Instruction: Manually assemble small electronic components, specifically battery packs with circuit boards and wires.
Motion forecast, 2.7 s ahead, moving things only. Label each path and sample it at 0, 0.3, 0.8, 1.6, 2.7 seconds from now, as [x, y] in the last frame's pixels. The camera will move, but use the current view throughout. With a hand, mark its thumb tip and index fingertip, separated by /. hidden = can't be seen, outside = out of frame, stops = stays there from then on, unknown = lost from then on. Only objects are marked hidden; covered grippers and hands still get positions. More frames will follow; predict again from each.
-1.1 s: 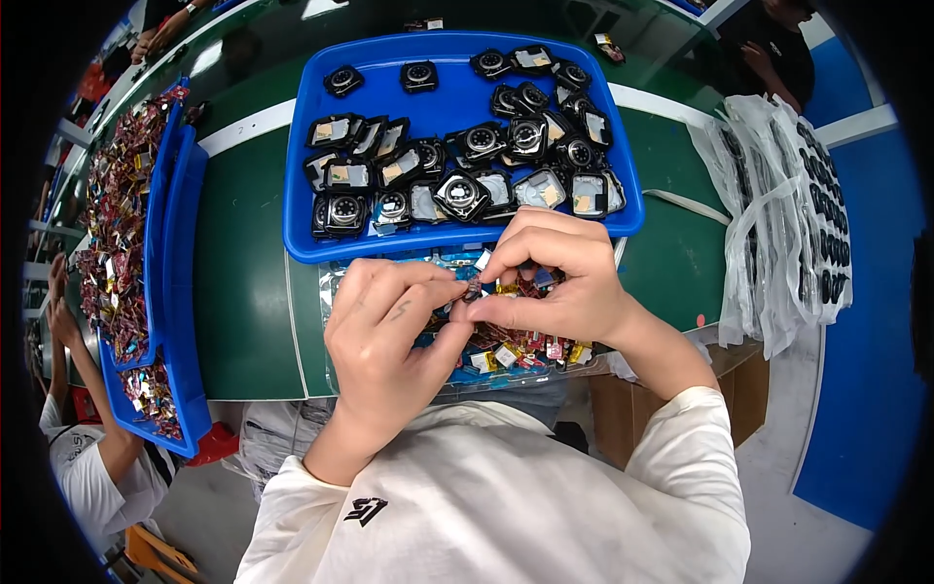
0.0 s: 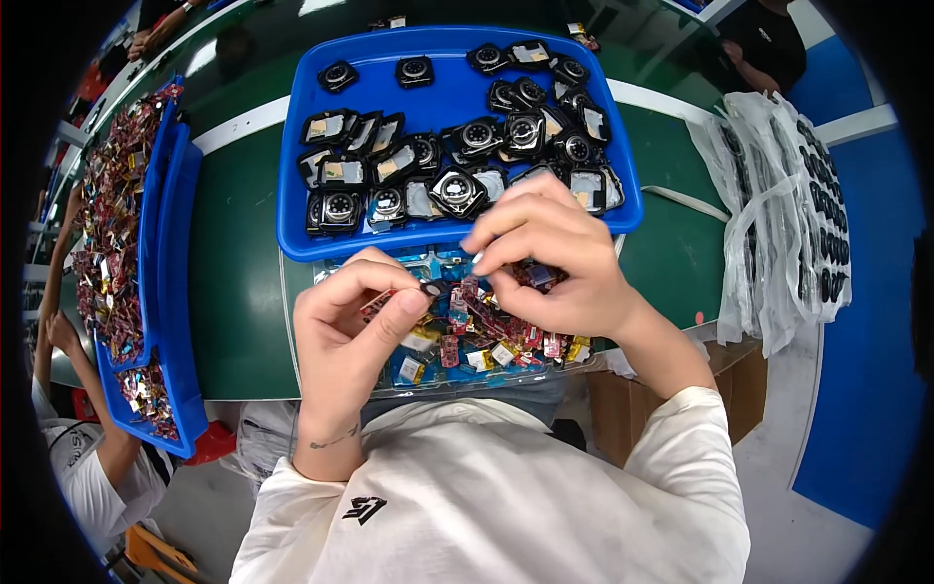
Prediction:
small red circuit board with wires, battery and round speaker: [391, 299] [382, 301] [409, 312] [413, 305] [454, 309]
black smartwatch case: hidden hidden [513, 258] [468, 271] [486, 264]
left hand: [424, 297]/[419, 292] [411, 294]/[407, 290] [448, 314]/[443, 308] [449, 281]/[444, 277] [463, 312]/[455, 297]
right hand: [491, 268]/[488, 259] [505, 242]/[504, 209] [514, 277]/[514, 257] [473, 279]/[456, 244] [485, 265]/[473, 241]

